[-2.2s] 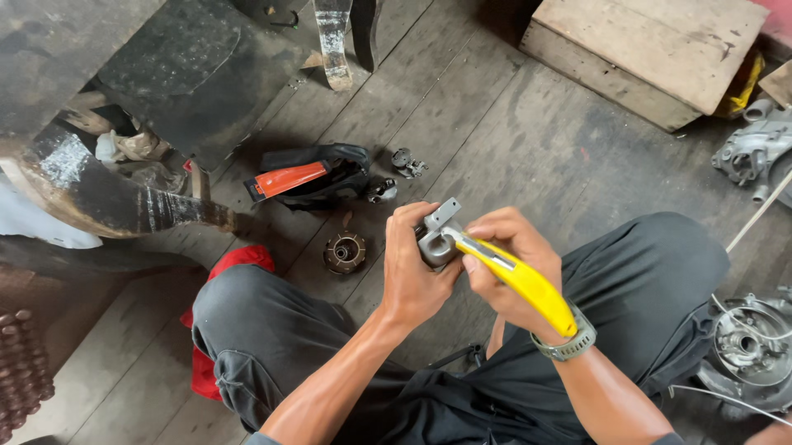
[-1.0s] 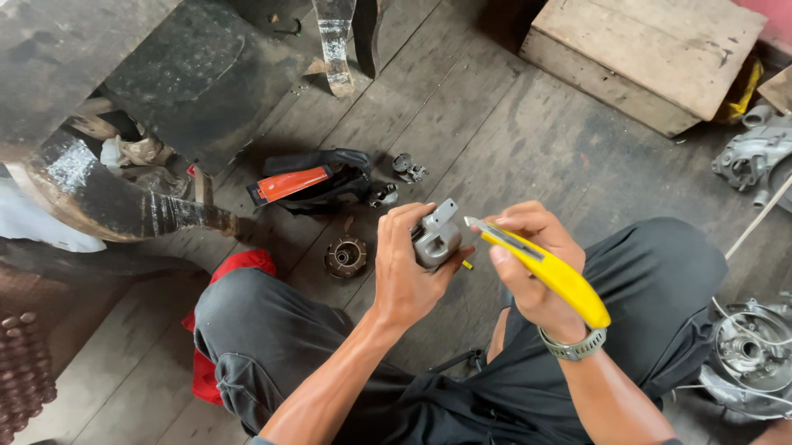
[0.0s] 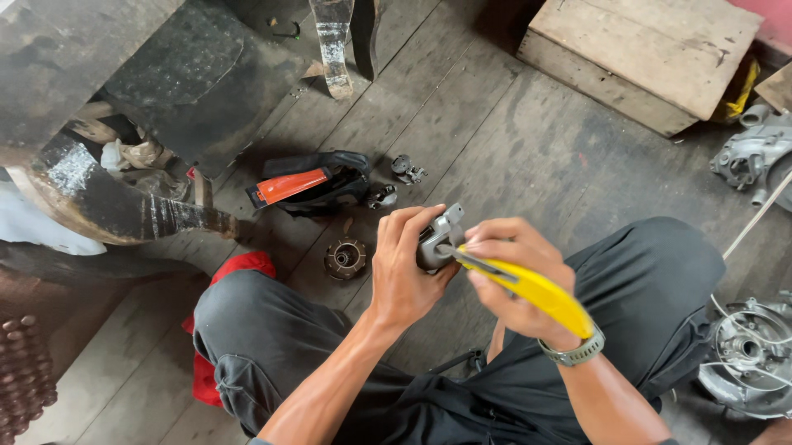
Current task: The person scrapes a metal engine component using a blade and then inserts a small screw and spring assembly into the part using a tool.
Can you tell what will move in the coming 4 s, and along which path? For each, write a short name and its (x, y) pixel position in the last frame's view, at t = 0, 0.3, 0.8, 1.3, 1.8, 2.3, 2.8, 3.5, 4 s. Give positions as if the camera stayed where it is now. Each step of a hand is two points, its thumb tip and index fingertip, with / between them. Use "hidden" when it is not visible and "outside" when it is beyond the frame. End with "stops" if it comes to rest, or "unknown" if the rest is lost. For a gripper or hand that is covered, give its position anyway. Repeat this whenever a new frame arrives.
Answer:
yellow utility knife: (522, 284) (551, 269) (543, 273) (549, 270) (565, 254) (541, 259) (569, 239) (539, 265) (544, 267)
left hand: (458, 257)/(438, 206) (467, 250)/(435, 205) (469, 253)/(439, 205) (469, 252)/(439, 207) (470, 252)/(435, 203) (474, 258)/(431, 207) (472, 257)/(431, 207) (473, 271)/(443, 219) (473, 266)/(446, 213)
right hand: (466, 270)/(471, 251) (496, 245)/(492, 235) (491, 247)/(487, 234) (496, 245)/(490, 235) (514, 240)/(512, 228) (488, 242)/(492, 223) (522, 233)/(520, 216) (486, 240)/(490, 224) (488, 242)/(488, 231)

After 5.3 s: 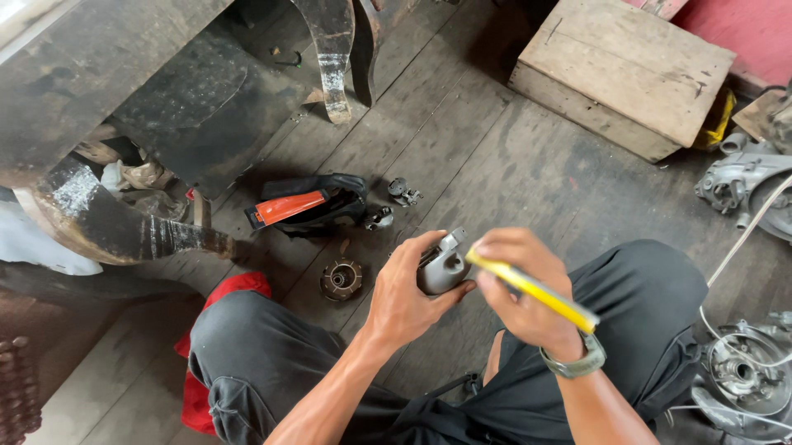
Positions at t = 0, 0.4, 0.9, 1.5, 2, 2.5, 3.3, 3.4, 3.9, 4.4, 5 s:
yellow utility knife: (530, 288) (545, 272) (543, 277) (537, 273) (547, 277) (532, 278) (532, 286) (540, 283) (538, 285) (532, 284) (544, 262)
left hand: (470, 286)/(443, 231) (472, 288)/(443, 229) (470, 290)/(447, 234) (475, 286)/(442, 235) (474, 287)/(446, 237) (475, 288)/(447, 239) (467, 293)/(449, 243) (473, 289)/(447, 242) (470, 286)/(442, 239) (472, 278)/(436, 225) (438, 274)/(430, 230)
right hand: (482, 268)/(479, 256) (493, 254)/(493, 240) (477, 280)/(471, 266) (483, 258)/(482, 241) (490, 271)/(487, 251) (482, 263)/(478, 245) (476, 282)/(468, 262) (485, 276)/(477, 255) (496, 263)/(491, 247) (487, 265)/(495, 249) (516, 238)/(506, 221)

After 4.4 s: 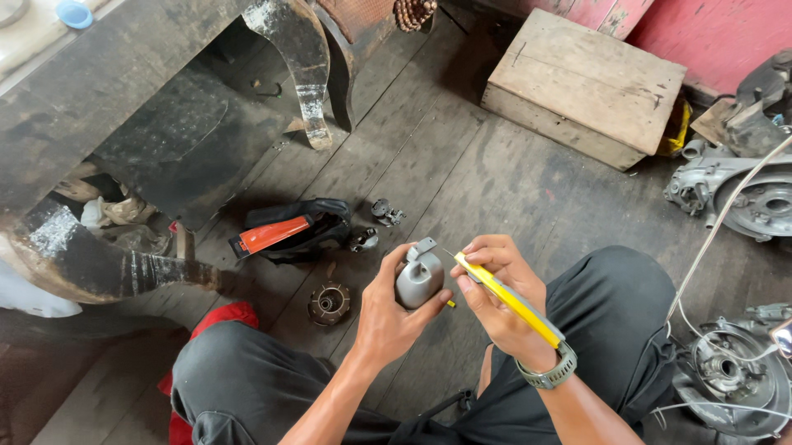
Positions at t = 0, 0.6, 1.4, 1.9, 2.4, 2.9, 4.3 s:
gray metal engine component: (420, 277) (423, 275) (440, 270) (442, 270) (442, 268) (443, 268) (453, 271)
yellow utility knife: (507, 297) (517, 274) (499, 279) stops
left hand: (452, 294)/(414, 245) (418, 293)/(409, 249) (447, 301)/(429, 247) (453, 305)/(426, 254) (448, 296)/(429, 252) (440, 286)/(430, 264) (456, 299)/(453, 271)
right hand: (464, 280)/(470, 264) (489, 253)/(479, 237) (448, 281)/(468, 238) (453, 275)/(472, 234) (450, 277)/(470, 235) (448, 273)/(461, 239) (458, 272)/(479, 239)

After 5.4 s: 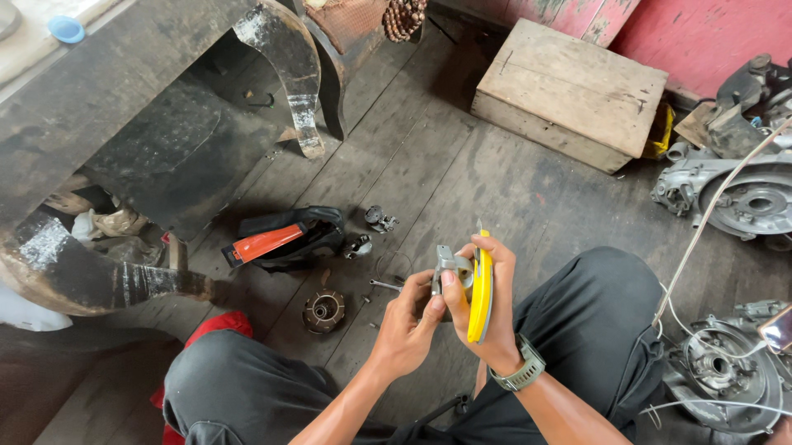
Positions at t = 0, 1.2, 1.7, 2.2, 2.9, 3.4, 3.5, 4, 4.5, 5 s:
gray metal engine component: (448, 274) (426, 288) (420, 296) (430, 290) (429, 292) (431, 292) (432, 292) (428, 290) (430, 285) (432, 284)
left hand: (442, 298)/(444, 278) (407, 284)/(432, 278) (391, 278)/(427, 292) (409, 283)/(436, 272) (411, 279)/(433, 284) (415, 282)/(438, 278) (415, 283)/(438, 278) (409, 279)/(435, 277) (409, 277)/(430, 280) (414, 281)/(424, 285)
right hand: (447, 277)/(475, 243) (447, 280)/(464, 245) (431, 293)/(453, 247) (439, 284)/(461, 241) (442, 282)/(462, 239) (442, 280)/(458, 241) (442, 280)/(459, 241) (446, 277)/(463, 239) (434, 288)/(459, 242) (426, 294)/(455, 242)

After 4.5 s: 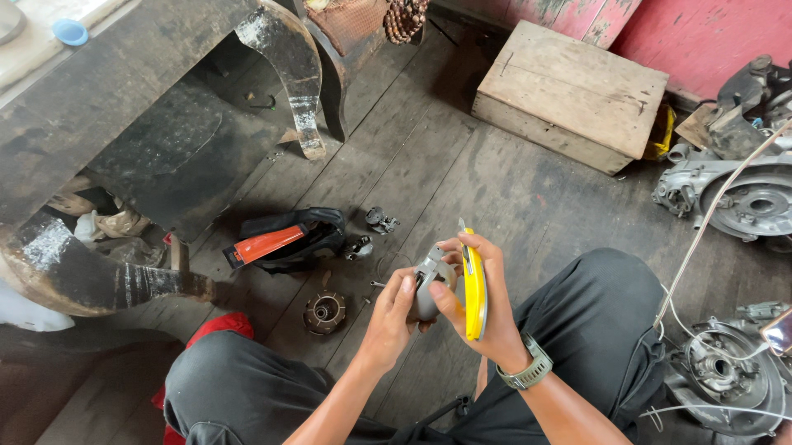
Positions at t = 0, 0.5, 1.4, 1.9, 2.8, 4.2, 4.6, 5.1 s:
yellow utility knife: (474, 284) (470, 286) (477, 283) (494, 286) (500, 297) (506, 300) stops
left hand: (410, 278)/(431, 281) (415, 282)/(425, 286) (415, 283)/(437, 279) (395, 273)/(421, 267) (403, 274)/(424, 262) (402, 271)/(427, 274) (402, 271)/(427, 275) (399, 274)/(430, 270)
right hand: (435, 288)/(460, 243) (427, 295)/(456, 242) (434, 288)/(463, 238) (470, 274)/(473, 236) (449, 285)/(456, 271) (453, 285)/(455, 273) (455, 278)/(457, 269) (458, 276)/(459, 263)

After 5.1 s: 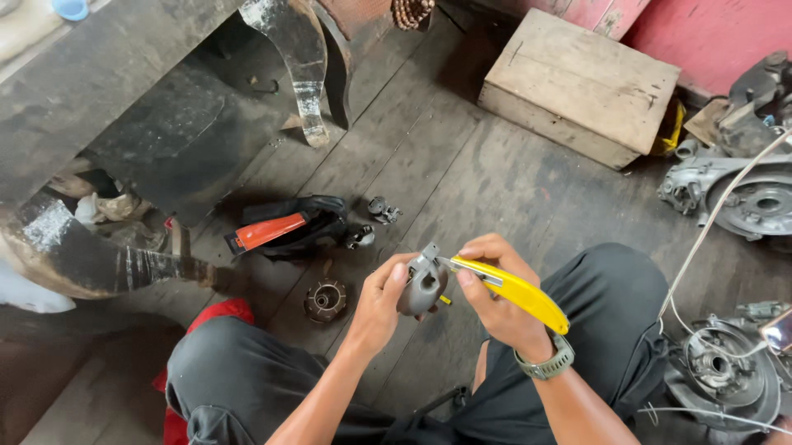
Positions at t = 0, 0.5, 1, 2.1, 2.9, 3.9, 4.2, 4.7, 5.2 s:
gray metal engine component: (423, 283) (425, 281) (411, 268) (413, 271) (434, 263) (432, 265) (419, 264) (415, 273) (419, 265)
yellow utility knife: (512, 289) (512, 290) (519, 277) (509, 280) (500, 282) (490, 285) (498, 281) (503, 289) (513, 278)
left hand: (402, 264)/(434, 260) (405, 266)/(428, 257) (418, 277)/(422, 255) (405, 270)/(419, 242) (422, 282)/(428, 239) (413, 267)/(432, 248) (400, 259)/(424, 249) (385, 258)/(423, 251) (396, 261)/(416, 239)
right hand: (463, 268)/(464, 255) (463, 271)/(465, 259) (482, 254)/(484, 241) (475, 258)/(476, 236) (442, 283)/(470, 240) (439, 283)/(462, 241) (461, 266)/(469, 238) (472, 259)/(468, 233) (487, 253)/(485, 231)

